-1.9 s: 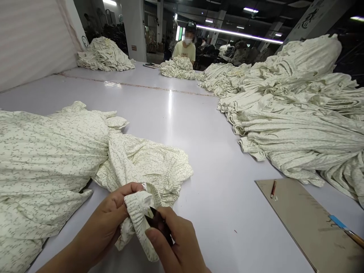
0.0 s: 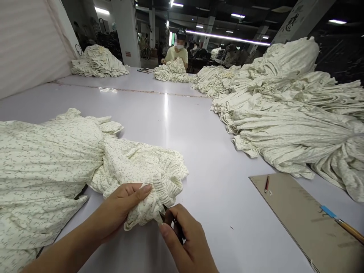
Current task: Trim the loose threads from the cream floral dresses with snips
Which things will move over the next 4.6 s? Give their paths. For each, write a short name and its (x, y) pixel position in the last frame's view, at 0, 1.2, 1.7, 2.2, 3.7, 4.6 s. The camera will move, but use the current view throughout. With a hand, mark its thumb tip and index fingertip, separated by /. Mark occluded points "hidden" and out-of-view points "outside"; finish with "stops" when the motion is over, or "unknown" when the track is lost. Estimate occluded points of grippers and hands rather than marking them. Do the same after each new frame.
black thread snips: (172, 222) hidden hidden (146, 195) (144, 221) (150, 212)
cream floral dress: (142, 186) (7, 155) stops
cream floral dress: hidden (142, 174) (123, 188) (122, 191) (125, 194) (122, 201)
left hand: (154, 188)/(154, 207) (149, 186)/(156, 177) (109, 202)/(134, 192) (109, 186)/(116, 167) (125, 206)/(125, 221) (110, 188)/(116, 192)

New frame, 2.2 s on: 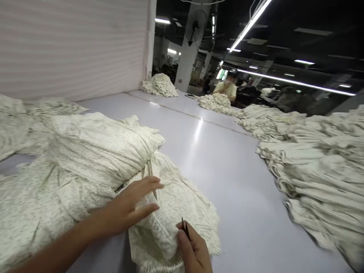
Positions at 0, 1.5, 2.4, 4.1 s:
black thread snips: (185, 231) (180, 263) (194, 258) (245, 264)
cream floral dress: (165, 212) (171, 218) (169, 225) (191, 216)
left hand: (158, 201)/(164, 184) (172, 235)/(166, 251) (166, 209)/(163, 212) (164, 234)/(171, 209)
right hand: (178, 227)/(174, 241) (172, 261)/(171, 263) (182, 250)/(182, 261) (221, 249)/(229, 268)

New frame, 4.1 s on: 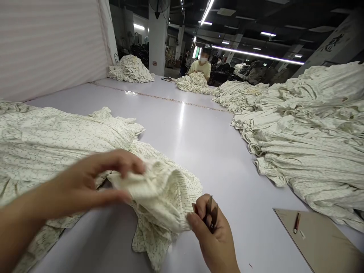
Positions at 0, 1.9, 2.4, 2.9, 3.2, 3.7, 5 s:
black thread snips: (212, 214) (213, 220) (198, 195) (214, 215) (215, 221) (216, 225) (181, 232)
cream floral dress: (159, 190) (101, 140) stops
cream floral dress: hidden (162, 182) (162, 188) (169, 185) (174, 185) (160, 186) (159, 193)
right hand: (192, 209)/(201, 221) (204, 205)/(201, 208) (185, 189)/(179, 184) (202, 205)/(204, 196) (203, 211)/(202, 206) (202, 219)/(208, 230) (175, 230)/(175, 237)

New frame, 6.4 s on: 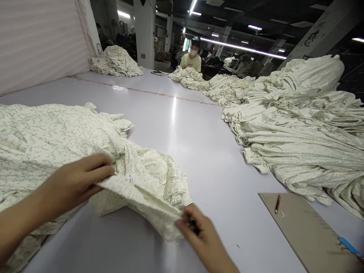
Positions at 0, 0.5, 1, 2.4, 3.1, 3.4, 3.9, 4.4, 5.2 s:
black thread snips: (192, 224) (220, 217) (190, 227) (199, 220) (161, 216) (162, 219) (184, 218) (166, 227) (161, 219)
cream floral dress: (142, 191) (164, 197) (158, 194) (62, 140) stops
cream floral dress: hidden hidden hidden (158, 185) (132, 191) (139, 194) (145, 196) (140, 198) (139, 201)
left hand: (109, 178)/(116, 174) (181, 197)/(180, 216) (166, 189)/(167, 205) (164, 185)/(164, 161) unknown
right hand: (177, 219)/(181, 224) (205, 210)/(208, 219) (179, 222)/(180, 233) (188, 215)/(190, 227) (148, 212)/(146, 213) (149, 215)/(152, 224) (170, 208)/(172, 217) (159, 226)/(161, 233) (150, 221)/(149, 227)

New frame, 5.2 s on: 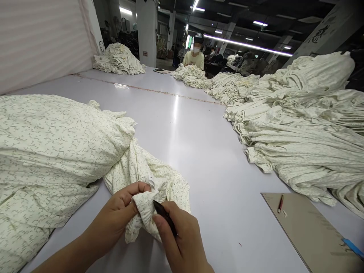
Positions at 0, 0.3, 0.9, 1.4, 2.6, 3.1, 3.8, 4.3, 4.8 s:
black thread snips: (165, 216) (163, 219) (165, 217) (213, 210) (190, 220) (204, 216) (169, 218) (178, 207) (175, 228)
cream floral dress: (145, 197) (146, 196) (147, 195) (151, 186) hidden (87, 135) stops
cream floral dress: hidden hidden hidden hidden (151, 191) (151, 191) (138, 198) (146, 197) (147, 197)
left hand: (151, 195)/(151, 197) (151, 192)/(152, 193) (153, 195)/(152, 197) (114, 168)/(117, 161) unknown
right hand: (155, 217)/(153, 223) (156, 218)/(155, 225) (157, 217)/(157, 229) (197, 204)/(208, 218) (180, 216)/(181, 227) (193, 209)/(195, 222) (155, 218)/(154, 216) (167, 204)/(166, 208) (164, 231)/(165, 229)

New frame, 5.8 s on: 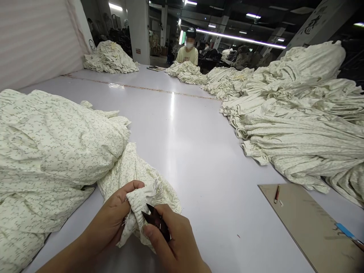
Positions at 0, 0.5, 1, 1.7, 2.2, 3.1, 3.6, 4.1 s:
black thread snips: (156, 221) (159, 221) (208, 216) (188, 235) (172, 232) (201, 223) (189, 218) (186, 216)
cream floral dress: (141, 199) (142, 199) (143, 193) (152, 205) (149, 202) (70, 140) stops
cream floral dress: hidden hidden hidden hidden hidden (152, 198) (150, 194) (148, 206)
left hand: (148, 193)/(144, 186) (147, 188)/(148, 190) (103, 179)/(103, 176) (160, 192)/(162, 199) (152, 191)/(149, 208) (167, 219)/(176, 207) (156, 227)/(165, 200) unknown
right hand: (146, 226)/(149, 227) (151, 224)/(151, 227) (186, 208)/(196, 221) (175, 228)/(179, 235) (164, 229)/(162, 235) (188, 218)/(190, 215) (185, 204)/(177, 212) (174, 223)/(175, 222)

